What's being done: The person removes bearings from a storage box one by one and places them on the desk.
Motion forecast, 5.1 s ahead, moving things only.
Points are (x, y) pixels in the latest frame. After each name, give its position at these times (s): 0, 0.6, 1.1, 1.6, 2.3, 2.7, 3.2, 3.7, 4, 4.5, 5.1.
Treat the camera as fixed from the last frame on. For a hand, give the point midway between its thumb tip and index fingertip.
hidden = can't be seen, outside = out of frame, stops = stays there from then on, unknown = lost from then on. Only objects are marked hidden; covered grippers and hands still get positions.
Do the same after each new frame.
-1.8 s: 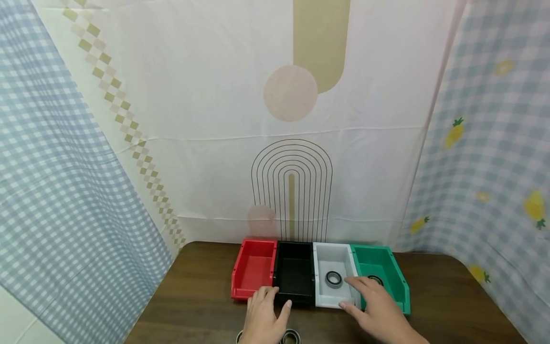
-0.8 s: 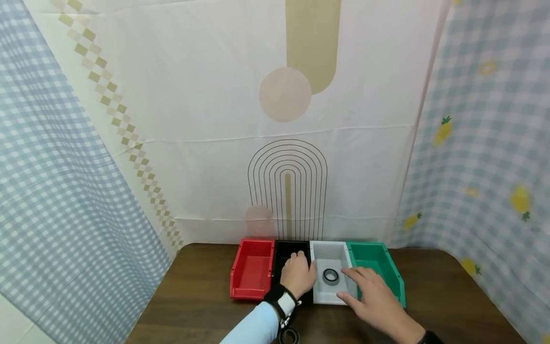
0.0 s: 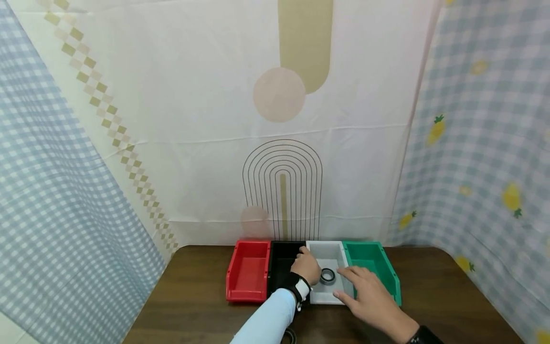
right hand: (335, 281) (334, 282) (328, 279) (327, 278) (326, 281) (322, 280) stops

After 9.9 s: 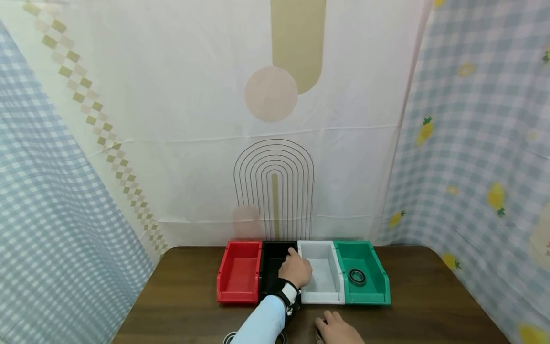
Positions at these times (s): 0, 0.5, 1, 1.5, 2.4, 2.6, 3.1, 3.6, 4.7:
left hand: (299, 253) (305, 253) (294, 272) (297, 289) (323, 291) (335, 287) (348, 265) (343, 260) (343, 261)
right hand: (315, 337) (319, 321) (350, 297) (362, 300) (368, 294) (367, 294) (364, 294) (356, 291) (357, 292)

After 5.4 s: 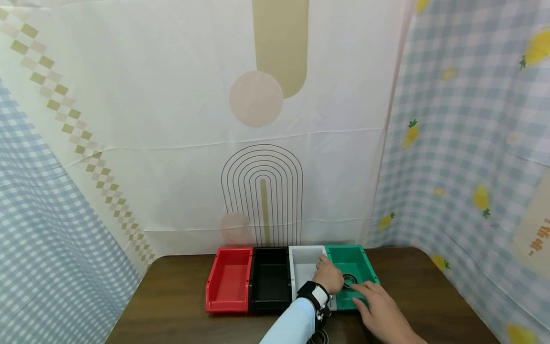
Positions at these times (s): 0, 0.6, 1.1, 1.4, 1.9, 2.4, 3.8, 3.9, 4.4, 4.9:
black ball bearing: (349, 282) (349, 282) (349, 282) (347, 280) (345, 277) (345, 276) (346, 276) (346, 277) (347, 278) (361, 289)
right hand: (352, 293) (352, 291) (349, 281) (347, 276) (347, 279) (347, 277) (347, 278) (347, 278) (346, 275) (356, 284)

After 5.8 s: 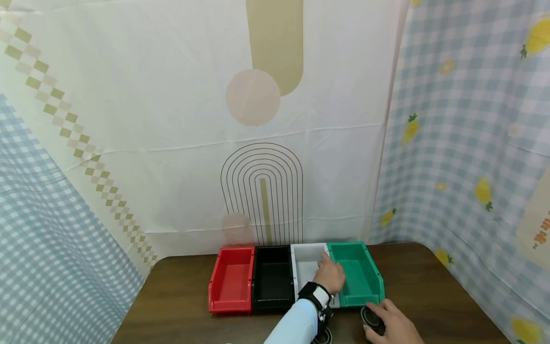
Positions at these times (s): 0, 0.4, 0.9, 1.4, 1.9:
right hand: (364, 315) (362, 322) (363, 330) stops

